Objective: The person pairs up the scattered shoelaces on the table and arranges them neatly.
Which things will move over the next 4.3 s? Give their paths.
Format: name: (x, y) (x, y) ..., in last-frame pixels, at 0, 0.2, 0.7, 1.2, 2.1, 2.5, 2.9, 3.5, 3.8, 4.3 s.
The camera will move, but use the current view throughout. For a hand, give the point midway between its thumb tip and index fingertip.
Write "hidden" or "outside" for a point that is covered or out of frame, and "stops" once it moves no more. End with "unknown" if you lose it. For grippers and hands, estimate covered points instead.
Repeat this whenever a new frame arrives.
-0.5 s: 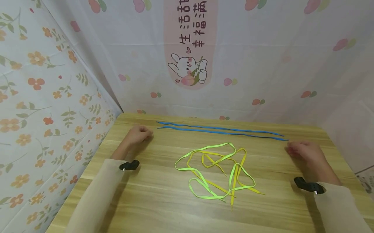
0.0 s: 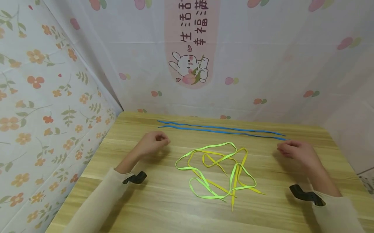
left hand: (171, 142) (182, 149) (203, 171) (210, 182) (208, 185) (208, 188) (205, 188) (204, 178) (199, 170) (193, 164)
right hand: (279, 146) (268, 146) (235, 152) (217, 158) (220, 166) (221, 168) (223, 169) (227, 160) (232, 157) (238, 154)

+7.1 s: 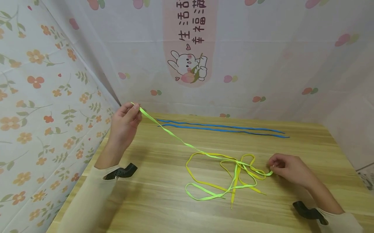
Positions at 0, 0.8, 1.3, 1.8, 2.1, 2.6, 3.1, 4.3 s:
neon green shoelace: (205, 154) (205, 158) (207, 158) (206, 158) (207, 154) (206, 154) (210, 143) (208, 145)
left hand: (139, 106) (148, 110) (149, 112) (146, 111) (141, 113) (139, 115) (134, 115) (130, 118)
right hand: (271, 168) (253, 169) (255, 170) (256, 167) (260, 166) (259, 165) (263, 162) (276, 162)

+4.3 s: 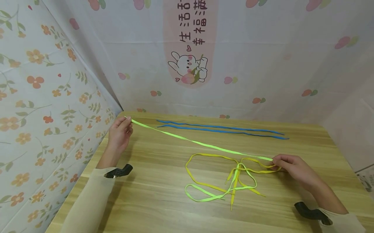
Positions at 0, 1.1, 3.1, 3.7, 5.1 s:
neon green shoelace: (207, 146) (210, 148) (215, 141) (220, 134) (221, 132)
left hand: (130, 118) (134, 122) (142, 127) (142, 125) (150, 124)

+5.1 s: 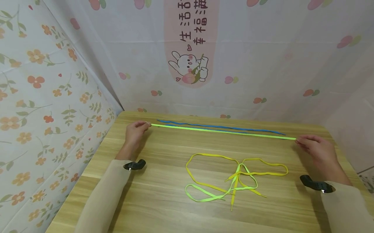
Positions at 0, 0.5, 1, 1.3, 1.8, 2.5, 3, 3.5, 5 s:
left hand: (151, 124) (154, 125) (155, 126) (156, 125) (157, 127) (157, 129) (157, 130) (157, 129) (154, 127)

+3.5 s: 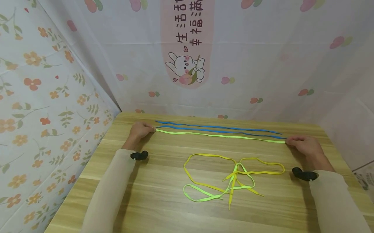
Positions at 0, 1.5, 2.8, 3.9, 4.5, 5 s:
neon green shoelace: (226, 191) (226, 191) (226, 191) (227, 186) (228, 181) (226, 185)
left hand: (154, 130) (152, 128) (183, 147) (220, 200) (217, 199) (211, 193)
right hand: (291, 141) (290, 141) (282, 147) (233, 190) (235, 194) (238, 191)

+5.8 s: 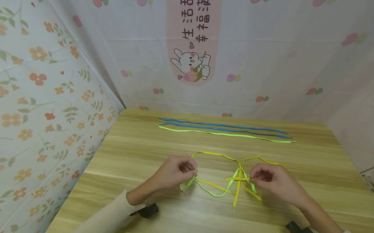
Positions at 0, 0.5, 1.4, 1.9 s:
neon green shoelace: (228, 188) (226, 192) (218, 186) (220, 174)
left hand: (197, 174) (185, 158) (155, 143) (143, 139)
right hand: (254, 181) (265, 172) (294, 166) (308, 169)

